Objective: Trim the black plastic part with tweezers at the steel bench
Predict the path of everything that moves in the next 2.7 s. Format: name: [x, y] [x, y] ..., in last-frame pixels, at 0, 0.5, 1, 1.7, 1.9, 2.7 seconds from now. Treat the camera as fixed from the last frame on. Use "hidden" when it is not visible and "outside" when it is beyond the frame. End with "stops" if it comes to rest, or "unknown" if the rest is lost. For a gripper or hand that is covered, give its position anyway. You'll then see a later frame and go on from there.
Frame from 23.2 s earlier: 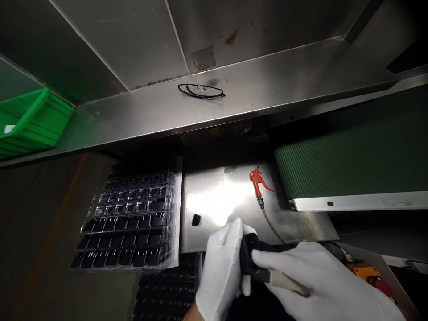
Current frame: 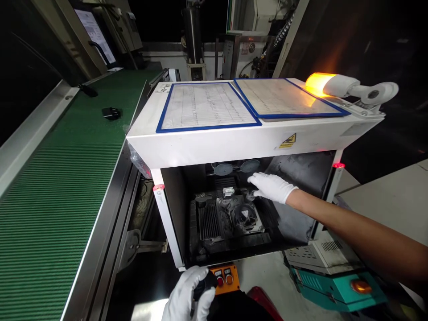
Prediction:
black plastic part: hidden [213, 281] [226, 193] hidden hidden hidden

